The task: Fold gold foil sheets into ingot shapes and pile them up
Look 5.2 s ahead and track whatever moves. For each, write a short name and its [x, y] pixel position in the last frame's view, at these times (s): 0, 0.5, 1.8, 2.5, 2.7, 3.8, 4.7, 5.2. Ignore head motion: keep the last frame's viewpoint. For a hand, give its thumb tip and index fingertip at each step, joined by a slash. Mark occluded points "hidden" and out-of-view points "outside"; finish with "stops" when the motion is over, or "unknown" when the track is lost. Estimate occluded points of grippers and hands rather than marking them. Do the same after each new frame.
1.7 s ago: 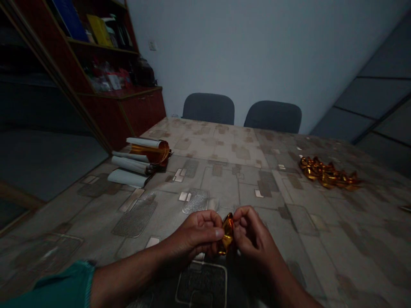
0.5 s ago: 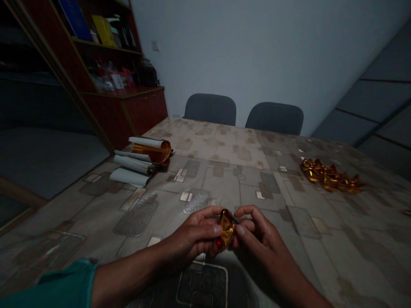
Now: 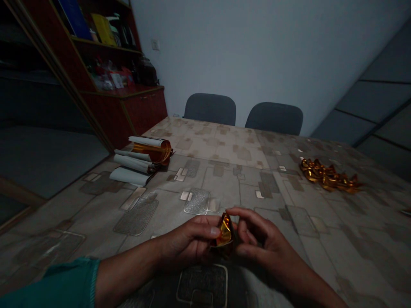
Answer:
gold foil ingot: [225, 234] [226, 252] [235, 225] [232, 221] [232, 221] [229, 218] [232, 238] [231, 240]
left hand: [224, 236]/[237, 234] [221, 252]/[232, 256] [225, 234]/[225, 222] [222, 222]/[213, 194] [223, 225]/[221, 209] [228, 222]/[229, 219] [222, 245]/[234, 237] [225, 245]/[232, 236]
right hand: [233, 248]/[225, 216] [230, 274]/[230, 256] [233, 234]/[236, 228] [235, 228]/[232, 222] [235, 228]/[231, 219] [238, 226]/[239, 235] [239, 249]/[241, 245] [241, 249]/[240, 244]

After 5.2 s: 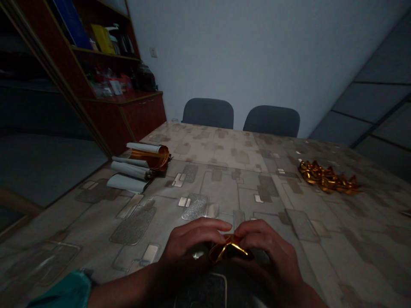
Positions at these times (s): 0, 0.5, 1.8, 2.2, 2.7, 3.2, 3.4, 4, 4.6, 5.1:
gold foil ingot: [229, 248] [229, 249] [228, 225] [229, 226] [229, 227] [228, 228] [227, 231] [222, 223] [227, 226] [228, 226]
left hand: [224, 254]/[231, 244] [223, 257]/[227, 246] [228, 230]/[231, 230] [227, 230]/[229, 234] [227, 235]/[233, 223] [219, 223]/[228, 218] [222, 233]/[230, 221] [225, 234]/[222, 221] [223, 226]/[218, 224] [225, 228]/[217, 225]
right hand: [239, 257]/[238, 253] [242, 259]/[236, 252] [227, 235]/[231, 227] [226, 236]/[231, 228] [228, 235]/[234, 226] [230, 232]/[229, 223] [230, 233]/[227, 219] [223, 240]/[222, 222] [227, 237]/[224, 219] [232, 234]/[226, 223]

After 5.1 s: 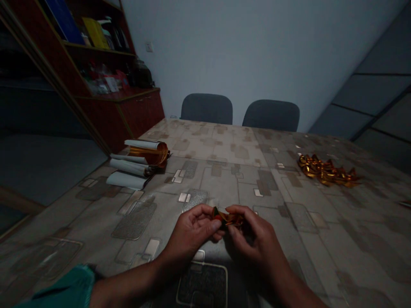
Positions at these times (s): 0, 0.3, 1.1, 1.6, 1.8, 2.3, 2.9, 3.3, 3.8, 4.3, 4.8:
gold foil ingot: [227, 219] [227, 222] [224, 218] [225, 218] [222, 217] [224, 218] [233, 224] [234, 226] [231, 222] [229, 228] [234, 220]
left hand: [225, 221]/[217, 219] [226, 223]/[219, 220] [225, 219]/[213, 219] [225, 221]/[214, 221] [223, 216]/[214, 218] [224, 220]/[215, 220] [223, 227]/[222, 220] [225, 230]/[224, 221] [221, 227]/[220, 218] [222, 236]/[224, 221] [224, 227]/[228, 211]
right hand: [232, 227]/[225, 216] [230, 229]/[223, 221] [235, 225]/[235, 232] [231, 228]/[233, 235] [231, 229]/[229, 230] [229, 232]/[229, 233] [232, 237]/[231, 221] [228, 234]/[233, 223] [232, 232]/[234, 223] [232, 237]/[232, 228] [228, 229]/[231, 209]

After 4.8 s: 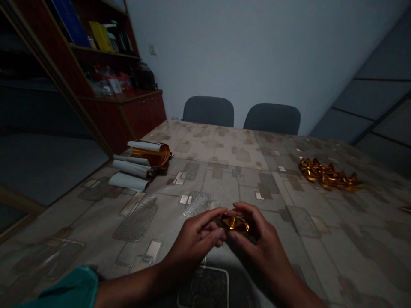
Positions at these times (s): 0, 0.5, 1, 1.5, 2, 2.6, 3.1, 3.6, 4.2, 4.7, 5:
gold foil ingot: [235, 223] [230, 224] [231, 219] [225, 218] [227, 219] [229, 223] [230, 224] [229, 219] [229, 222] stops
left hand: [225, 230]/[229, 214] [222, 220]/[229, 212] [226, 225]/[230, 216] [222, 216]/[226, 216] [226, 225]/[228, 218] [226, 229]/[231, 224] [224, 229]/[225, 213] [223, 224]/[219, 218] [221, 221]/[221, 210] stops
right hand: [230, 232]/[233, 212] [227, 231]/[233, 224] [228, 227]/[231, 220] [233, 227]/[234, 234] [234, 226]/[238, 235] [227, 231]/[237, 237] [226, 233]/[233, 233] [233, 227]/[231, 219] [230, 232]/[230, 227] [228, 234]/[222, 225] [227, 234]/[220, 221]

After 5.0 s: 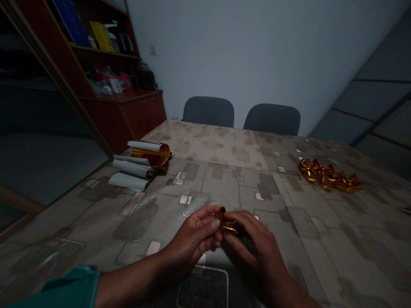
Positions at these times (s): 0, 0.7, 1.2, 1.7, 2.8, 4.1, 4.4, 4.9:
gold foil ingot: [227, 223] [224, 217] [227, 218] [231, 218] [228, 224] [225, 218] [232, 208] [287, 187]
left hand: [222, 220]/[222, 212] [221, 217]/[218, 207] [224, 226]/[220, 216] [223, 223]/[223, 216] [221, 223]/[225, 211] [225, 222]/[216, 216] [218, 211]/[213, 204] [217, 214]/[216, 209]
right hand: [227, 235]/[220, 221] [228, 233]/[231, 221] [233, 227]/[230, 216] [234, 227]/[231, 211] [232, 226]/[223, 215] [230, 223]/[230, 216] [237, 214]/[238, 207] [287, 188]/[294, 189]

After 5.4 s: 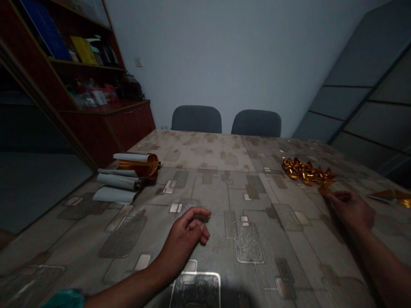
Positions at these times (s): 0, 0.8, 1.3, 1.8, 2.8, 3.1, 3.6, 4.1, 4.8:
white-backed gold foil sheet: hidden hidden hidden [131, 168] [73, 157] [177, 190] [207, 220] [213, 236] [215, 234]
left hand: [208, 222]/[209, 216] [204, 215]/[208, 218] [114, 158]/[107, 162] [123, 165]/[123, 166] [65, 139]/[56, 147] [164, 197]/[168, 192] [207, 239]/[213, 240] [196, 256]/[205, 257] [197, 231]/[205, 226]
right hand: [326, 193]/[335, 198] [306, 179]/[306, 176] [254, 196]/[251, 197] [255, 198]/[253, 200] [255, 198]/[250, 199] [237, 216]/[234, 194] [222, 235]/[217, 236] unknown

